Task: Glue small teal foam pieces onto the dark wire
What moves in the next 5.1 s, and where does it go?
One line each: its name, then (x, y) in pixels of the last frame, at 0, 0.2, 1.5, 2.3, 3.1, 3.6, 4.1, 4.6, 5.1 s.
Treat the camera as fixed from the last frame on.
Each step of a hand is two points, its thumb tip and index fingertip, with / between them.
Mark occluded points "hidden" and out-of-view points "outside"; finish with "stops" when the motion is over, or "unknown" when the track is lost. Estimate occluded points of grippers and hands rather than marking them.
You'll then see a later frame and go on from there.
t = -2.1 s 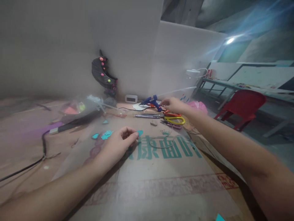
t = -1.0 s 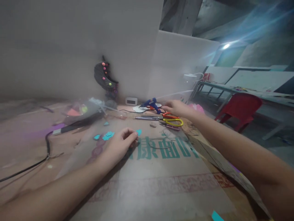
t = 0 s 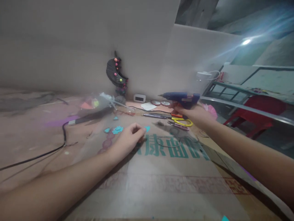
blue hot glue gun: (182, 98) (181, 122) (176, 136) stops
right hand: (174, 107)/(172, 108) (176, 127)/(175, 133) (169, 141)/(169, 139) (169, 141)/(170, 142) (170, 140)/(170, 141) (169, 140)/(172, 141) stops

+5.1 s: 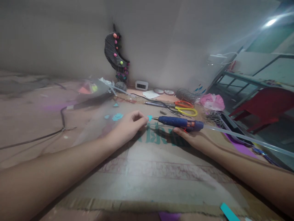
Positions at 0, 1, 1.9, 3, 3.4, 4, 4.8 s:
blue hot glue gun: (179, 123) (183, 81) (162, 90) stops
right hand: (173, 127)/(175, 129) (178, 88)/(177, 94) (169, 97)/(170, 94) (182, 113)/(181, 114) (177, 120)/(172, 115) (179, 127)/(175, 127) (181, 127)/(181, 130)

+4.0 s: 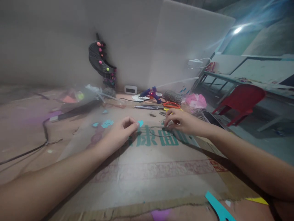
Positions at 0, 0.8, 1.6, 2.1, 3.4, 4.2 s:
small teal foam piece: (140, 123) (140, 124) (141, 123) (141, 124) (143, 127) (145, 129)
thin dark wire: (161, 130) (161, 129) (165, 129) (158, 131) (151, 144) (152, 144)
left hand: (141, 124)/(136, 130) (140, 123)/(135, 131) (141, 124)/(135, 130) (140, 125)/(136, 130) (142, 127)/(140, 132) (143, 129)/(142, 134)
right hand: (168, 127)/(164, 127) (169, 127)/(169, 130) (172, 111)/(169, 110) (163, 110)/(160, 114) (149, 128)/(147, 131) (148, 131)/(143, 126)

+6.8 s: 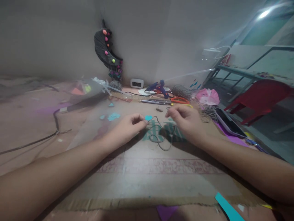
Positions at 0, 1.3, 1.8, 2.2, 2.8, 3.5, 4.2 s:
small teal foam piece: (148, 118) (152, 122) (152, 121) (153, 122) (150, 119) (146, 115) (146, 117)
left hand: (148, 122)/(144, 128) (151, 120)/(148, 127) (150, 121)/(146, 126) (151, 123)/(147, 128) (149, 120)/(144, 125) (145, 116)/(142, 122) (145, 117)/(141, 123)
right hand: (165, 110)/(165, 116) (152, 123)/(155, 127) (151, 125)/(152, 127) (151, 125)/(154, 129) (155, 117)/(157, 128) (168, 104)/(166, 106) (176, 107)/(174, 108)

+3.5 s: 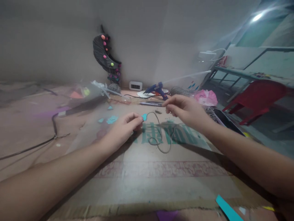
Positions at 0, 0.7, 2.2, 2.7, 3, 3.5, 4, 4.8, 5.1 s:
small teal foam piece: (144, 117) (145, 119) (150, 131) (150, 132) (150, 133) (150, 133) (152, 129) stops
thin dark wire: (159, 136) (158, 136) (160, 143) (160, 144) (160, 144) (160, 145) (161, 141) stops
small thread snips: (174, 112) (172, 111) (156, 132) (156, 134) (156, 134) (156, 135) (162, 112) (162, 116) (162, 116)
left hand: (143, 118)/(141, 125) (143, 120)/(140, 126) (148, 128)/(142, 137) (149, 130)/(141, 139) (149, 130)/(141, 139) (149, 131)/(141, 139) (150, 126)/(145, 134) stops
right hand: (167, 107)/(164, 109) (174, 109)/(173, 110) (163, 133)/(155, 128) (161, 135)/(155, 129) (161, 137)/(155, 130) (161, 136)/(155, 132) (166, 112)/(161, 108) (150, 128)/(155, 133) (151, 126)/(156, 133)

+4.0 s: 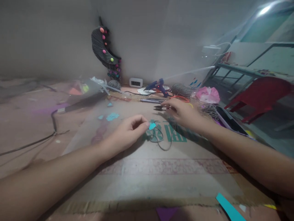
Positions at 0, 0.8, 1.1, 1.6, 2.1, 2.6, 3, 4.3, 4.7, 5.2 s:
small teal foam piece: (152, 126) (152, 123) (151, 124) (151, 125) (150, 122) (146, 117) (147, 120) (148, 121) (149, 119) (152, 123)
small thread snips: (163, 109) (163, 112) (163, 112) (163, 112) (161, 111) (165, 115) (157, 121) (160, 119) (161, 110) (156, 114)
left hand: (150, 123)/(145, 131) (150, 123)/(147, 129) (150, 125)/(147, 130) (150, 126)/(146, 135) (150, 121)/(146, 127) (146, 118)/(143, 126) (147, 121)/(144, 127) (148, 121)/(144, 128) (150, 120)/(145, 126) (151, 125)/(147, 130)
right hand: (167, 109)/(162, 105) (150, 125)/(155, 130) (152, 123)/(156, 130) (160, 111)/(161, 119) (164, 113)/(160, 112) (164, 116)/(159, 109) (160, 124)/(156, 116) (161, 123)/(156, 115) (163, 115)/(158, 106) (153, 127)/(154, 129)

